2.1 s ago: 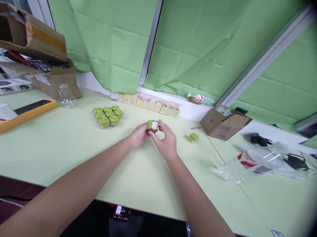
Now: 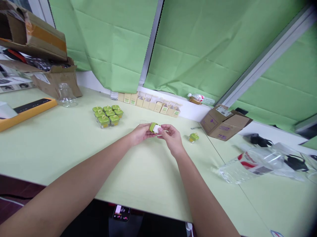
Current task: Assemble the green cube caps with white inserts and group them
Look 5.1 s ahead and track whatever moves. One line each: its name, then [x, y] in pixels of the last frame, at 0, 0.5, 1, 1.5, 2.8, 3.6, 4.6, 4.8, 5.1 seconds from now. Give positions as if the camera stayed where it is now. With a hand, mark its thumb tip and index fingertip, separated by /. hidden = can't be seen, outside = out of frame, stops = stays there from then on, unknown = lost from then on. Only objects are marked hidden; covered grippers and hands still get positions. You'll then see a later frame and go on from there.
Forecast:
green cube cap: [153, 127] [153, 129] [155, 132] [157, 135] [163, 133] [163, 134] [158, 132] [157, 134] [156, 136]
white insert: [157, 129] [157, 130] [158, 136] hidden [162, 137] [161, 138] hidden hidden hidden
small clear cup: hidden hidden hidden [141, 124] hidden [152, 133] [156, 138] stops
left hand: [155, 125]/[158, 126] [156, 127]/[159, 127] [157, 127]/[157, 133] [159, 131]/[162, 129] [153, 133]/[159, 123] [152, 137]/[154, 129] [156, 143]/[155, 137] [156, 143]/[157, 137] [158, 141]/[158, 135]
right hand: [159, 129]/[161, 127] [160, 129]/[162, 128] [161, 129]/[159, 129] [156, 132]/[157, 131] [166, 129]/[166, 132] [166, 129]/[166, 133] [162, 128]/[161, 130] [161, 130]/[159, 132] [158, 132]/[157, 134]

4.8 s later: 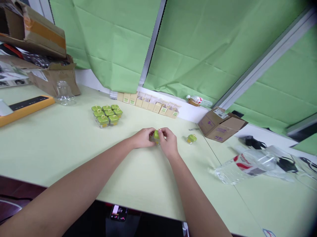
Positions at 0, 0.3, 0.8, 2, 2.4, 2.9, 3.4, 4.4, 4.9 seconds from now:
green cube cap: [157, 134] [155, 136] [156, 136] hidden [188, 140] stops
small clear cup: [155, 140] [155, 141] [156, 141] hidden [187, 143] stops
green cube cap: [118, 111] [118, 111] [118, 111] [119, 112] [141, 122] [156, 135] [166, 131] [160, 136] [157, 134]
white insert: hidden hidden hidden hidden hidden hidden [164, 134] [161, 137] [159, 139]
small clear cup: [119, 115] [119, 115] [119, 115] hidden [141, 125] [154, 138] [143, 126] [139, 125] [139, 125]
left hand: [155, 143]/[156, 137] [157, 142]/[157, 135] [158, 137]/[159, 133] [133, 117]/[128, 112] [143, 125]/[144, 120] [158, 141]/[159, 128] [146, 129]/[145, 121] [156, 139]/[167, 135] [156, 140]/[164, 132]
right hand: [160, 131]/[158, 132] [157, 132]/[156, 135] [157, 134]/[156, 135] [178, 130]/[177, 127] [168, 130]/[167, 128] [157, 133]/[157, 133] [168, 127]/[168, 130] [157, 134]/[156, 136] [158, 137]/[158, 138]

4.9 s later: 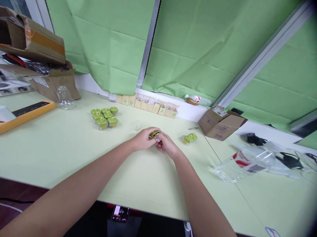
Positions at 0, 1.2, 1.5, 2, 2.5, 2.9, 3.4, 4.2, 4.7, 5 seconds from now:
green cube cap: [154, 134] [148, 131] [149, 133] [152, 133] [151, 136] [150, 134] stops
left hand: [154, 140]/[162, 132] [150, 131]/[151, 129] [153, 132]/[151, 129] [154, 129]/[157, 129] [155, 128]/[158, 129] [153, 126]/[156, 128] [151, 127]/[154, 128] [153, 127]/[154, 132] [151, 124]/[154, 129] [152, 124]/[157, 129]
right hand: [156, 138]/[156, 138] [156, 138]/[157, 130] [155, 134]/[152, 132] [154, 134]/[150, 133] [155, 134]/[151, 133] [155, 133]/[151, 133] [164, 129]/[163, 128] [164, 130]/[161, 127] [154, 132]/[153, 132] [153, 133]/[150, 134]

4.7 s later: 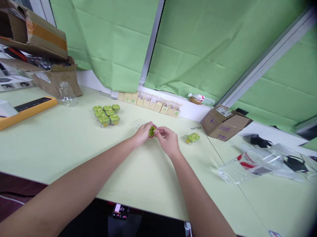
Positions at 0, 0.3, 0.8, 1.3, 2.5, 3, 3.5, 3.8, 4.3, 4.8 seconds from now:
green cube cap: [152, 132] [154, 132] [160, 127] [162, 127] [159, 128] [161, 131] [161, 128] [157, 125] [154, 125] [154, 125]
white insert: [160, 135] [160, 135] [160, 135] [160, 135] [160, 135] [160, 135] [160, 135] [159, 134] [162, 127] [159, 126]
left hand: [153, 122]/[156, 128] [155, 122]/[159, 128] [162, 127]/[166, 130] [165, 129]/[162, 129] [157, 128]/[156, 129] [158, 128]/[157, 130] [161, 125]/[164, 129] [156, 122]/[158, 125] [154, 121]/[156, 123] [154, 121]/[156, 123]
right hand: [156, 131]/[156, 131] [156, 132]/[152, 132] [161, 129]/[160, 128] [162, 128]/[162, 127] [160, 128]/[162, 127] [161, 129]/[159, 130] [162, 127]/[166, 129] [162, 133]/[165, 127] [162, 129]/[167, 126] [159, 129]/[162, 124]

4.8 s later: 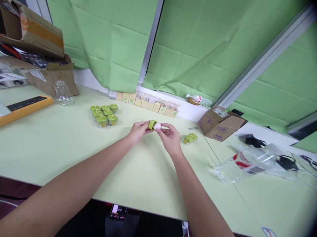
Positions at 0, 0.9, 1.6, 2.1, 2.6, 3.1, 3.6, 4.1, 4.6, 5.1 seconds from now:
green cube cap: [153, 125] [152, 126] [152, 125] [153, 126] [155, 132] [162, 134] [156, 133] [157, 135] [173, 134] [185, 133]
white insert: [157, 126] [156, 128] [156, 125] [157, 128] [156, 137] [160, 137] hidden hidden hidden hidden
small clear cup: hidden hidden hidden hidden hidden [143, 126] [154, 138] [156, 139] hidden hidden
left hand: [152, 121]/[154, 123] [153, 123]/[155, 125] [153, 123]/[155, 123] [155, 124]/[157, 124] [156, 126]/[157, 129] [145, 132]/[145, 123] [156, 144]/[156, 134] [154, 138]/[156, 127] [151, 135]/[154, 129] [151, 136]/[154, 131]
right hand: [157, 129]/[160, 125] [156, 132]/[156, 125] [155, 131]/[160, 121] [162, 127]/[164, 122] [155, 133]/[156, 128] [163, 128]/[164, 130] [157, 130]/[156, 130] [159, 132]/[157, 133] [175, 131]/[175, 129] [174, 134]/[176, 130]

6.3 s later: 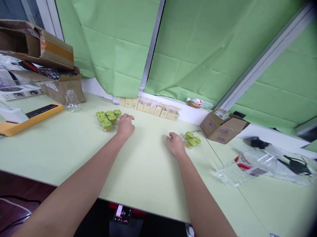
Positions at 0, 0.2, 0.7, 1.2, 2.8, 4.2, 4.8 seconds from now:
green cube cap: hidden hidden [152, 138] [163, 135] [154, 133] [158, 134] [152, 127]
small clear cup: hidden hidden [151, 141] [142, 128] [138, 130] [138, 130] hidden
left hand: [131, 126]/[136, 121] [141, 127]/[146, 122] [156, 146]/[159, 134] [144, 132]/[145, 124] [155, 140]/[157, 132] [158, 138]/[163, 131] [155, 133]/[154, 125]
right hand: [168, 138]/[168, 134] [164, 136]/[163, 133] [155, 137]/[154, 136] [161, 133]/[164, 134] [164, 134]/[164, 135] [160, 134]/[159, 132] [165, 130]/[166, 130]

